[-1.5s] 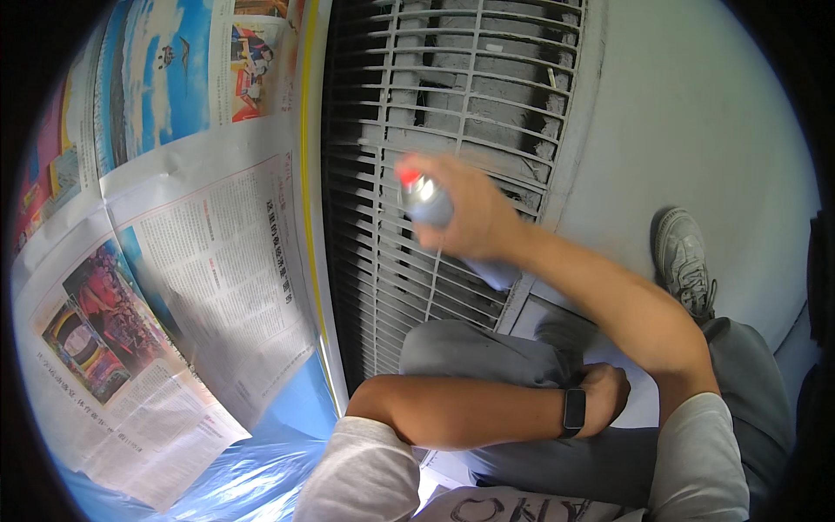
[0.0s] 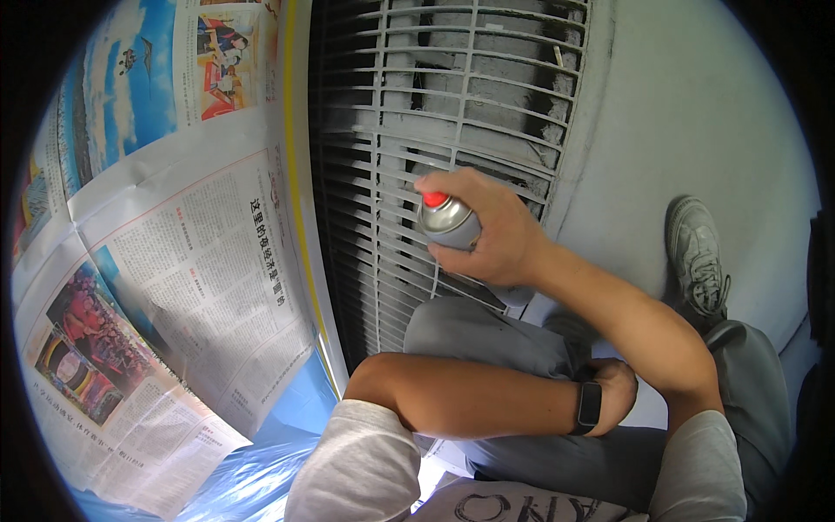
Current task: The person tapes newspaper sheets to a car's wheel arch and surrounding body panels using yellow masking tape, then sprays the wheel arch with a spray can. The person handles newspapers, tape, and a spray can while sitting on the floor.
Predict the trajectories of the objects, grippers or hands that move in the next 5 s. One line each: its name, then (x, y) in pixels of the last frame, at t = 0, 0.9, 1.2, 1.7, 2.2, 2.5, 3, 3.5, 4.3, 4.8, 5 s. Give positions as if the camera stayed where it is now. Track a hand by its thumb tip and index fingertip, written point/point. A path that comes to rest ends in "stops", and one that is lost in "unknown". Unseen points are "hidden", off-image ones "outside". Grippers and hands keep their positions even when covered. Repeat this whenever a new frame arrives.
gray spray can with red nozzle: (467, 245) (452, 170) (471, 64) (485, 126) (468, 227) (460, 142) (440, 211) (445, 260) (459, 259) (466, 23) (459, 69)
left hand: (593, 407)/(603, 394) (584, 419)/(594, 405) (586, 410)/(593, 402) (593, 409)/(597, 401) (584, 415)/(591, 406) (595, 417)/(599, 402) (605, 410)/(604, 393) (599, 416)/(599, 399) (589, 422)/(595, 399) (592, 409)/(597, 387) (591, 408)/(596, 389)
right hand: (436, 245)/(420, 181) (416, 144)/(424, 74) outside (440, 75)/(451, 8) (421, 206)/(399, 133) (427, 130)/(443, 62) (409, 189)/(410, 130) (408, 242)/(399, 187) (427, 259)/(402, 206) outside (416, 20)/outside

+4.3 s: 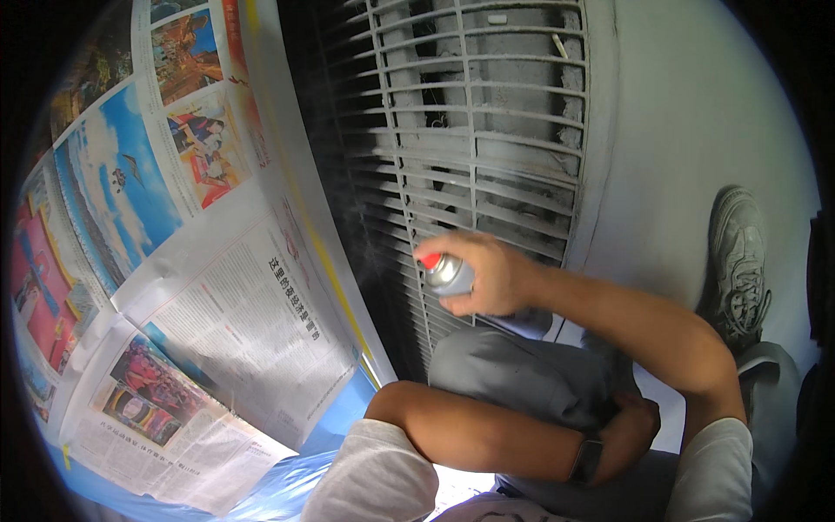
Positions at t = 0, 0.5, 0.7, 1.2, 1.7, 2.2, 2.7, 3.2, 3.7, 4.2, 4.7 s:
gray spray can with red nozzle: (476, 290) (434, 41) (439, 95) (418, 30) (414, 52) (460, 266) (427, 160) (437, 159) (448, 237) (450, 188) (451, 266)
left hand: (622, 440)/(630, 416) (625, 427)/(632, 404) (624, 426)/(632, 406) (625, 429)/(627, 412) (628, 422)/(635, 403) (627, 431)/(631, 406) (627, 425)/(632, 405) (626, 439)/(635, 409) (631, 435)/(636, 408) (637, 428)/(638, 411) (632, 443)/(637, 410)
right hand: (445, 291)/(415, 241) outside (378, 54)/outside outside (356, 1)/outside (420, 262)/(389, 198) (376, 143)/(364, 69) (401, 132)/(413, 55) (423, 231)/(414, 163) (424, 148)/(444, 72) (431, 265)/(417, 207)

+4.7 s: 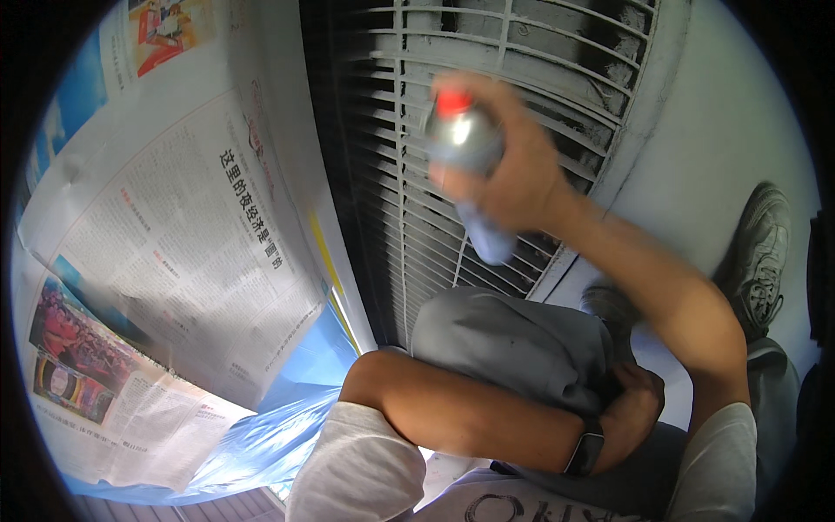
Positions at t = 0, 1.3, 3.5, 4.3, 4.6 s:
gray spray can with red nozzle: (474, 180) (474, 154) (482, 105) outside outside
left hand: (627, 419)/(635, 385) (621, 413)/(633, 382) (622, 408)/(631, 379) (622, 395)/(633, 370) (624, 391)/(634, 372)
right hand: (444, 176)/(440, 96) (438, 134)/(446, 53) (422, 73)/outside unknown

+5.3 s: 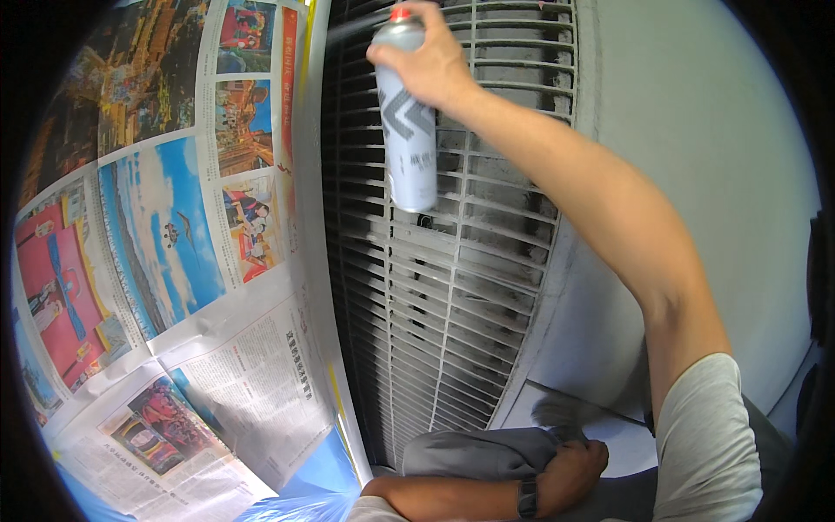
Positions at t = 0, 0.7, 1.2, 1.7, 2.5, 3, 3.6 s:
gray spray can with red nozzle: (407, 115) (429, 147) (419, 110) (441, 150) (438, 142) (458, 168) (457, 161)
right hand: (372, 58)/(399, 16) (380, 106)/(386, 57) (381, 52)/(402, 8) (387, 103)/(389, 54) (394, 94)/(411, 46) (408, 125)/(415, 72) (413, 115)/(425, 59)

